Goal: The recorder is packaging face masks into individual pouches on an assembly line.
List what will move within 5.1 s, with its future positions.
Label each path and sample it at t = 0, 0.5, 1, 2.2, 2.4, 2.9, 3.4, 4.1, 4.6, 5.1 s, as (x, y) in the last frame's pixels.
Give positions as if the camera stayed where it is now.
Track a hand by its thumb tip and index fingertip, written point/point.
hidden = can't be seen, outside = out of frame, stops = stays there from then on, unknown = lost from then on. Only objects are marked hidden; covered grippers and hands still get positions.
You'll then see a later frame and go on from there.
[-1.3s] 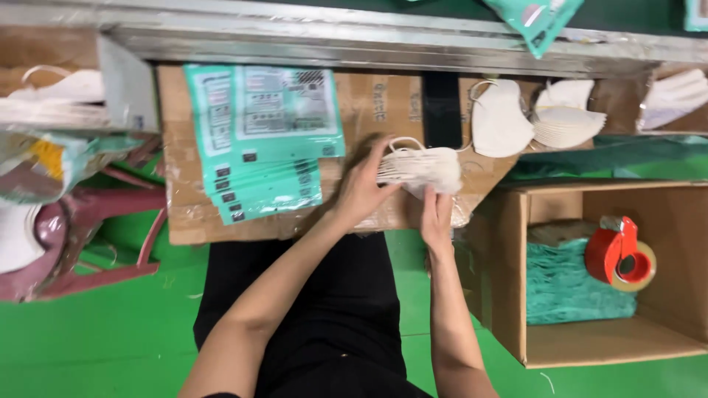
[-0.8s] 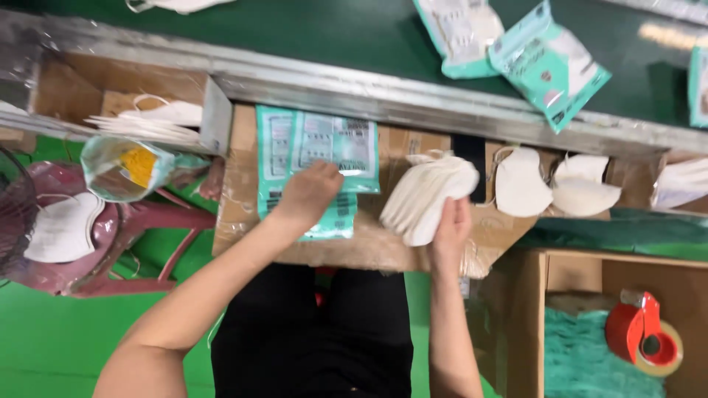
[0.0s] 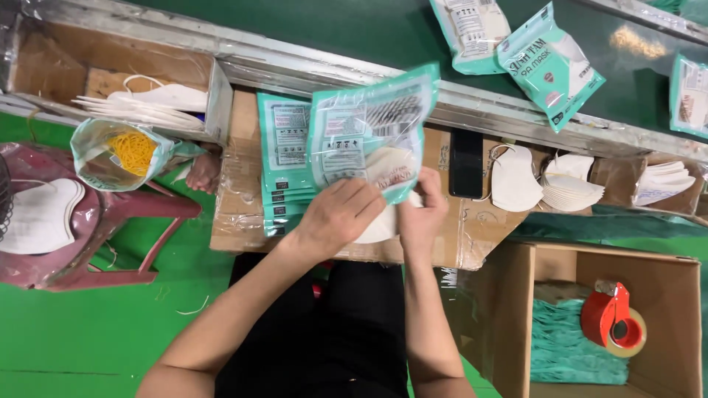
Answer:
stack of white folded masks: (387, 193) (389, 183) (417, 155) hidden hidden hidden hidden hidden hidden hidden
teal mask pouch: (371, 135) (354, 138) (409, 145) (400, 243) (401, 241) (511, 17) (468, 5) stops
left hand: (366, 203)/(371, 195) (365, 189)/(360, 177) (405, 255)/(404, 240) (367, 247)/(364, 239) (355, 253)/(351, 244) (268, 211)/(247, 181) (222, 184)/(224, 168) (234, 166)/(242, 151) (236, 129)/(232, 112) (272, 88)/(249, 68)
right hand: (392, 184)/(401, 174) (396, 187)/(410, 165) (431, 193)/(442, 174) (423, 236)/(422, 233) (395, 237)/(396, 233) (460, 80)/(489, 59) (376, 179)/(377, 171) (381, 173)/(377, 170) (386, 153)/(381, 149) (357, 119)/(353, 110)

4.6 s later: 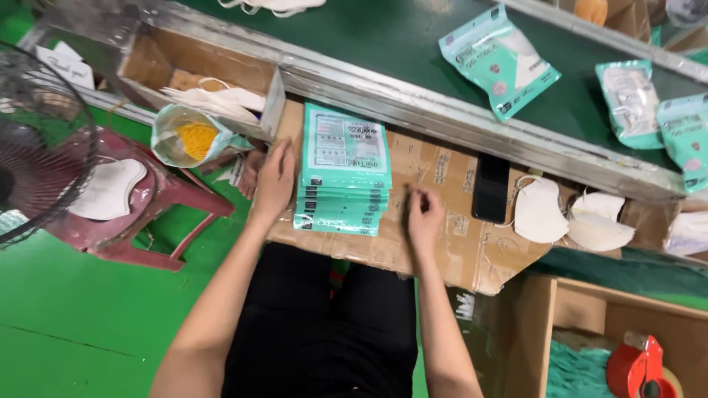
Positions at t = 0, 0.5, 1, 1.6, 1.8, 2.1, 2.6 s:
fanned bunch of white masks: (271, 4) (271, 4) (271, 4) (271, 4) (271, 4) (372, 25) (494, 240)
left hand: (289, 153)/(288, 139) (324, 123)/(307, 107) (327, 151)/(310, 116) (363, 117)/(361, 67) (364, 83)/(339, 9) (401, 51)/(406, 17) (487, 225)/(521, 210)
right hand: (415, 191)/(411, 187) (393, 157)/(390, 150) (406, 176)/(396, 165) (431, 192)/(414, 175) (435, 193)/(416, 176) (433, 191)/(418, 174) (488, 233)/(518, 205)

